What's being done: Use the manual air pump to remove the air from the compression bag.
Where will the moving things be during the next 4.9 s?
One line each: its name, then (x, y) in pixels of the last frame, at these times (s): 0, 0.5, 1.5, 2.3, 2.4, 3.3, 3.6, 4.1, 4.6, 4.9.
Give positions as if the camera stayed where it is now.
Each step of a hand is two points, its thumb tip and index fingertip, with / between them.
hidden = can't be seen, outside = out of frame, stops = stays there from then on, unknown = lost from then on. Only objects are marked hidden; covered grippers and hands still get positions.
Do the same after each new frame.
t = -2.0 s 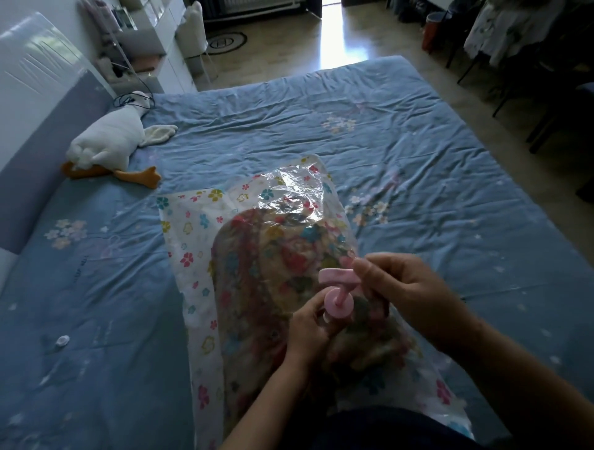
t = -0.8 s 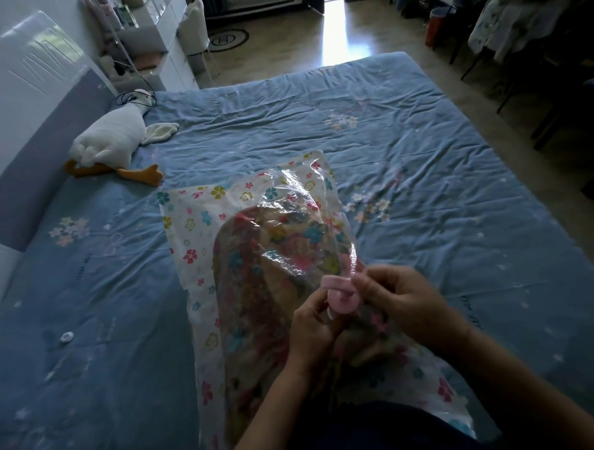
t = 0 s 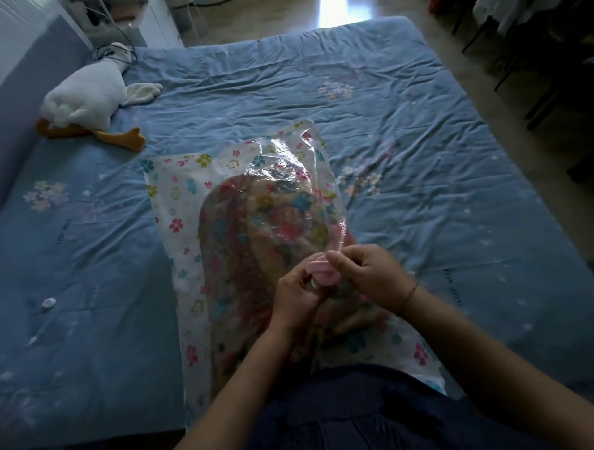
pink manual air pump: (324, 272) (324, 272) (319, 262) (320, 266) (323, 261) (324, 258) (326, 254) (325, 257) (326, 259) (332, 244)
right hand: (324, 249)/(333, 272) (317, 246)/(331, 269) (319, 243)/(338, 265) (319, 253)/(337, 272) (323, 241)/(339, 264) (324, 242)/(341, 264) (327, 237)/(339, 259) (330, 240)/(338, 267) (327, 241)/(334, 264) (354, 199)/(350, 237)

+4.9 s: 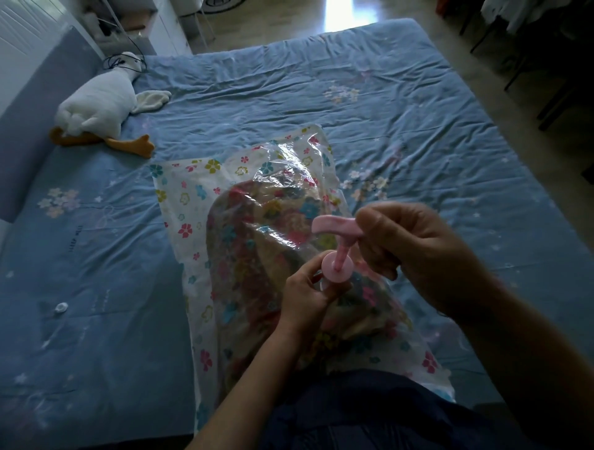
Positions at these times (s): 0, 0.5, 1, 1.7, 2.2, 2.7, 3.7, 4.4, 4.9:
pink manual air pump: (338, 254) (338, 256) (333, 264) (335, 264) (339, 262) (340, 261) (343, 262) (339, 269) (340, 262)
right hand: (359, 212)/(355, 249) (352, 225)/(350, 254) (335, 243)/(342, 268) (345, 242)/(349, 276) (367, 229)/(374, 272) (369, 226)/(374, 269) (369, 225)/(369, 257) (341, 254)/(358, 282) (351, 235)/(355, 266)

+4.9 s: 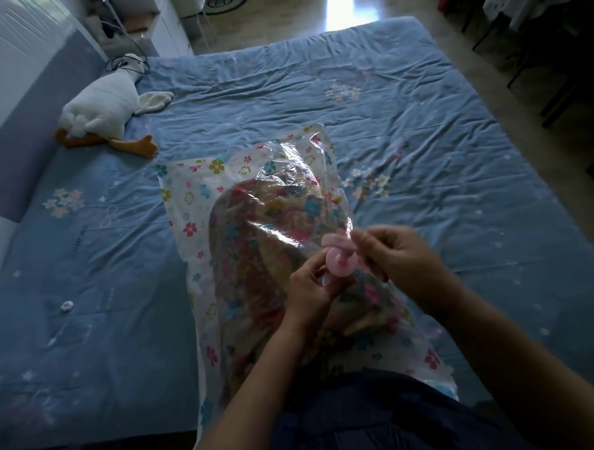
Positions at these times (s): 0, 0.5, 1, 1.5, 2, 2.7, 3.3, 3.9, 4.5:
pink manual air pump: (341, 257) (341, 255) (342, 253) (343, 253) (344, 249) (335, 268) (339, 259) (342, 250) (339, 261)
right hand: (350, 229)/(355, 261) (356, 219)/(358, 258) (356, 211)/(354, 251) (359, 204)/(346, 236) (364, 192)/(355, 232) (330, 246)/(349, 274) (346, 222)/(347, 256) (357, 197)/(365, 237) (342, 235)/(353, 263)

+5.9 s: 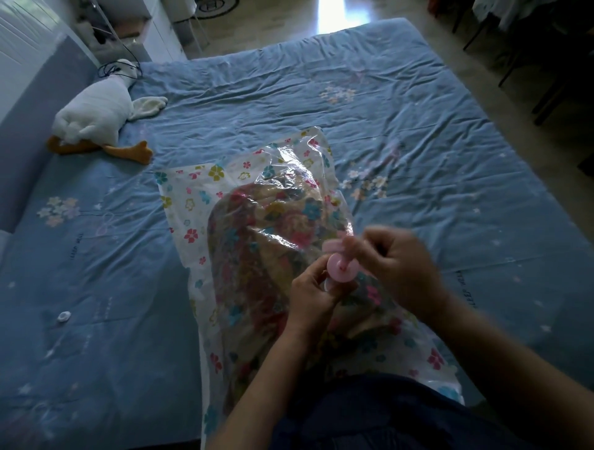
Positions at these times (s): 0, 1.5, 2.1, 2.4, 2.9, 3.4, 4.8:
right hand: (344, 237)/(360, 262) (342, 249)/(364, 276) (358, 224)/(361, 257) (344, 251)/(362, 277) (342, 250)/(365, 276) (351, 256)/(364, 280) (349, 264)/(363, 285)

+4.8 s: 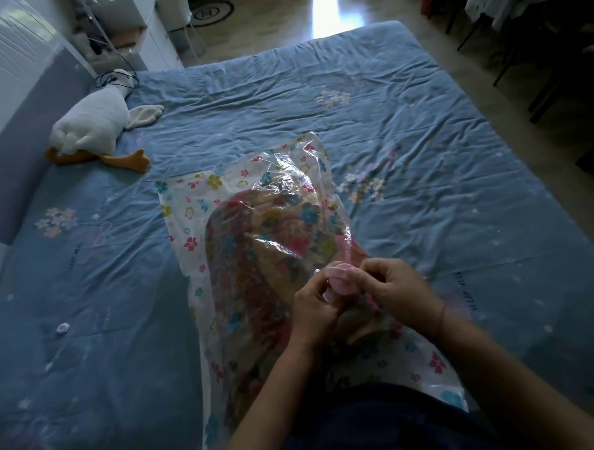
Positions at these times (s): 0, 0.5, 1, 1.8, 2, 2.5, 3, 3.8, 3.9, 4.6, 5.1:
right hand: (344, 271)/(359, 292) (344, 268)/(365, 289) (344, 271)/(368, 293) (361, 248)/(368, 275) (346, 267)/(363, 290) (346, 259)/(366, 284) (350, 251)/(368, 280) (341, 268)/(355, 290) (344, 262)/(359, 289) (359, 244)/(361, 276) (351, 253)/(353, 279)

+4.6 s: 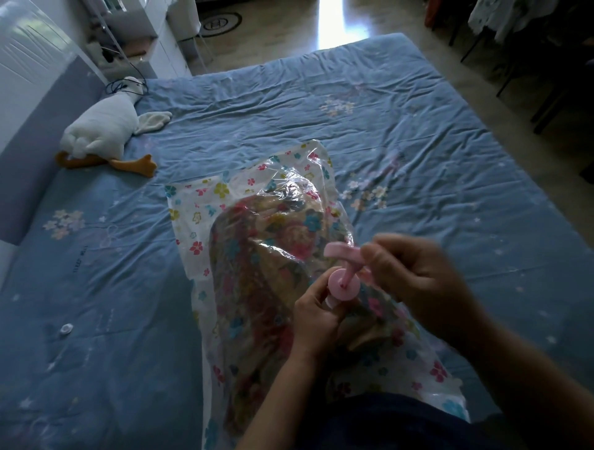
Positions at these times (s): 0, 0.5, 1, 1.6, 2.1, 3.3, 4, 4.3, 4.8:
pink manual air pump: (344, 276) (341, 279) (341, 279) (342, 287) (339, 285) (342, 275) (345, 289) (344, 280) (340, 280)
right hand: (360, 249)/(362, 280) (353, 258)/(354, 284) (349, 258)/(354, 283) (343, 276)/(360, 298) (343, 271)/(359, 295) (367, 236)/(369, 270) (352, 282)/(367, 304) (366, 249)/(376, 280) (355, 256)/(359, 282)

